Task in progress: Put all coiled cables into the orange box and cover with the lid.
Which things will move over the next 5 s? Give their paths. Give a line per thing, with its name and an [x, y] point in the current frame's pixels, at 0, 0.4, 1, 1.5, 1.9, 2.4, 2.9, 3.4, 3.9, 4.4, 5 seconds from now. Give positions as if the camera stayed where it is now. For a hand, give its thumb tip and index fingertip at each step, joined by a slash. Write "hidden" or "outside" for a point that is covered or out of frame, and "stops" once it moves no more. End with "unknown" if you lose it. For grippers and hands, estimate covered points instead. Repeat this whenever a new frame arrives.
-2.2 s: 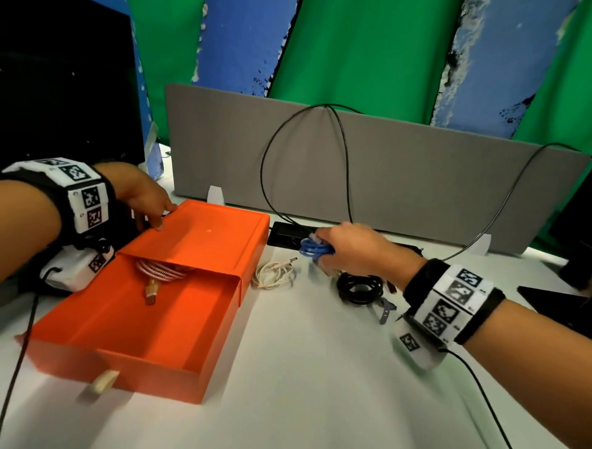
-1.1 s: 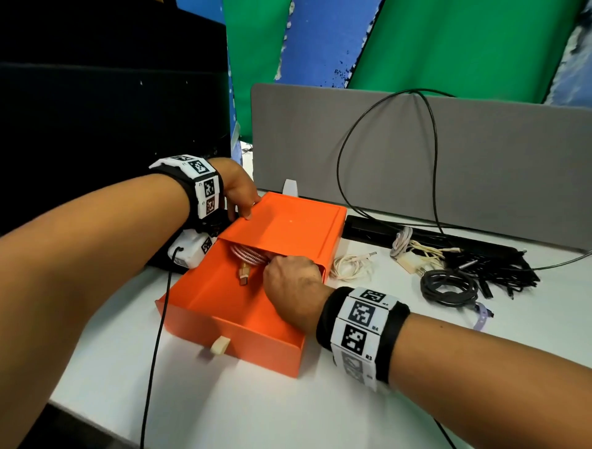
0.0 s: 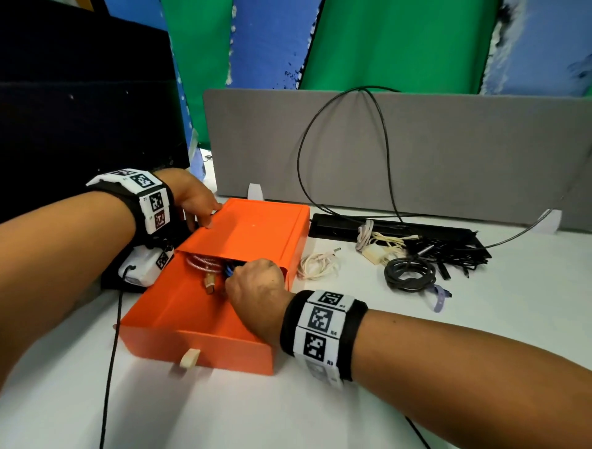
blue coiled cable: [232, 269] [248, 273] stops
thin white coiled cable: [318, 265] [318, 265] [320, 252] hidden hidden hidden [250, 265] [245, 268] hidden hidden [281, 265]
right hand: [244, 290]/[241, 294] [293, 218]/[294, 214] [331, 257]/[334, 258] [235, 283]/[233, 288] [251, 287]/[252, 300] [246, 299]/[246, 292] [269, 295]/[275, 296] [238, 313]/[241, 313] [264, 291]/[265, 298] [274, 285]/[272, 280] [273, 305]/[264, 289]

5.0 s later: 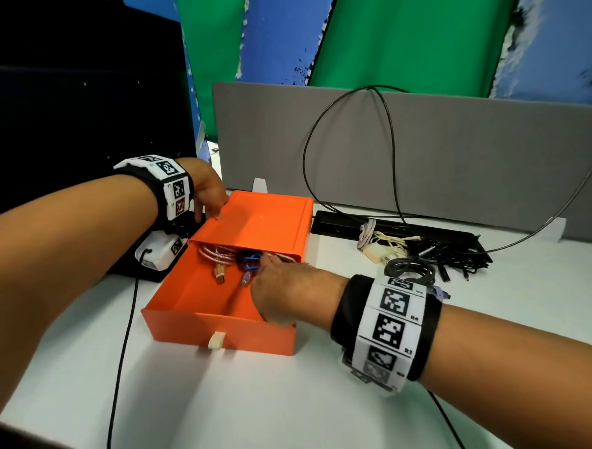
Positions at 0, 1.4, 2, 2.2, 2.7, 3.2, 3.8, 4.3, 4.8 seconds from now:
cream coiled USB cable: [393, 242] [393, 242] [385, 241] [387, 236] [381, 175] [202, 256] [192, 285] [203, 290] [203, 290]
left hand: [218, 217]/[222, 204] [218, 217]/[224, 197] [220, 216]/[226, 194] [220, 217]/[226, 196] [219, 214]/[223, 192] [212, 218]/[222, 212] [218, 215]/[223, 200] [218, 216]/[224, 198] unknown
right hand: [272, 297]/[265, 281] [378, 227]/[368, 228] [393, 253]/[398, 247] [396, 243]/[400, 242] [386, 180]/[387, 190] [222, 256]/[224, 254] [216, 289]/[221, 295] [323, 209]/[314, 213] [455, 264]/[439, 249]

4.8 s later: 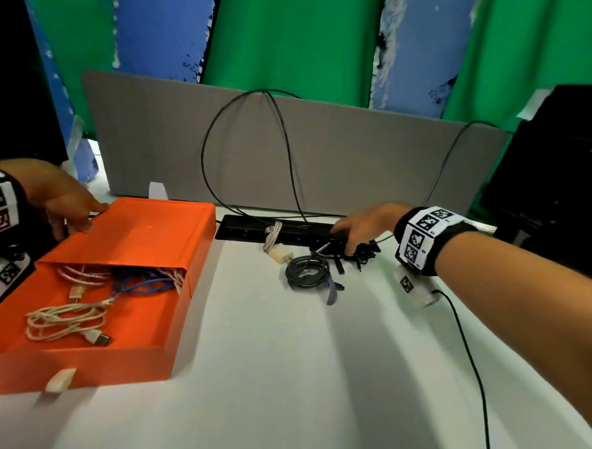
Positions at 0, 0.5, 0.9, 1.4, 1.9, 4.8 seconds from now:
large black coiled cable: [337, 248] [343, 233] [336, 219] [185, 186] [72, 301] [78, 330]
small black coiled cable: [364, 253] [364, 253] [364, 253] [364, 253] [364, 253] [339, 224]
right hand: [346, 257]/[334, 244] [343, 235]/[344, 234] [338, 221]/[340, 223] [180, 199]/[194, 195] [86, 296]/[86, 304] [338, 233]/[349, 229]

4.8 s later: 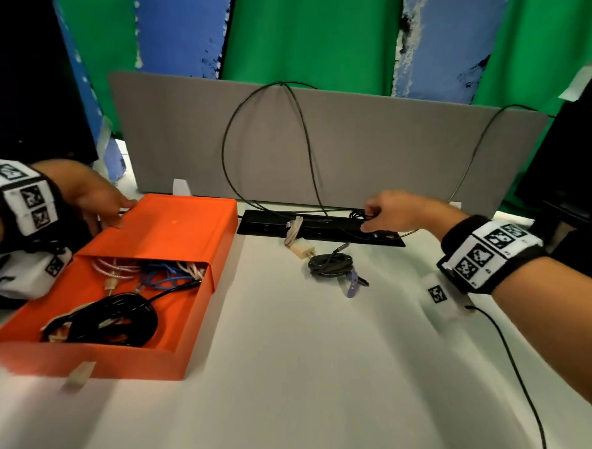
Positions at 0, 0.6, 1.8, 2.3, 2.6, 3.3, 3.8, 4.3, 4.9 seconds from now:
small black coiled cable: [361, 218] [81, 271] [103, 296] stops
light grey coiled cable with tag: [294, 233] [294, 233] [289, 241] [291, 236] [224, 208] [180, 261] [140, 310] [156, 308] [156, 308]
dark coiled cable with purple strap: [330, 265] [330, 265] [330, 265] [330, 265] [330, 265] [330, 265] [330, 265] [330, 265] [313, 235]
left hand: [135, 233]/[142, 210] [113, 228]/[134, 206] [122, 225]/[135, 201] [120, 224]/[133, 203] stops
right hand: [360, 227]/[372, 223] [82, 282]/[84, 272] [290, 248]/[301, 240] [303, 255]/[305, 244] [231, 228]/[241, 225] [155, 322]/[158, 319] [153, 314]/[182, 309] [297, 247]/[296, 231] [320, 238]/[321, 245]

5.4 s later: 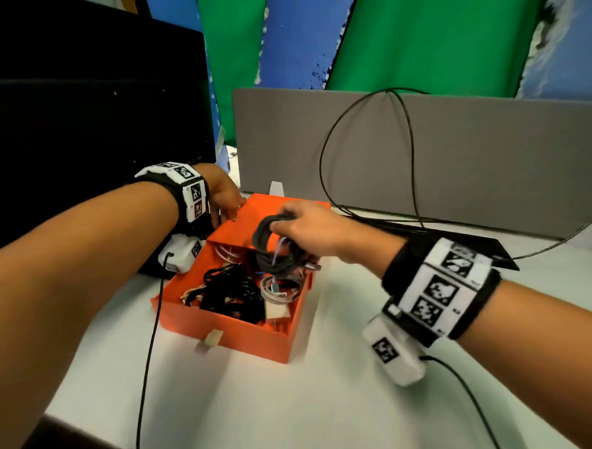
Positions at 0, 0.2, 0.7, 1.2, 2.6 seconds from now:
orange drawer box: [245, 276] [245, 276] [245, 276] [248, 273] [272, 239]
dark coiled cable with purple strap: [278, 243] [223, 254] [235, 264] [248, 263] hidden
left hand: [232, 219]/[242, 210] [235, 219]/[242, 208] [236, 219]/[244, 203] [236, 218]/[244, 201] [237, 216]/[233, 220]
right hand: [272, 224]/[275, 228] [225, 264]/[230, 240] [242, 284]/[245, 265] [223, 316]/[237, 269] [314, 225]/[321, 241]

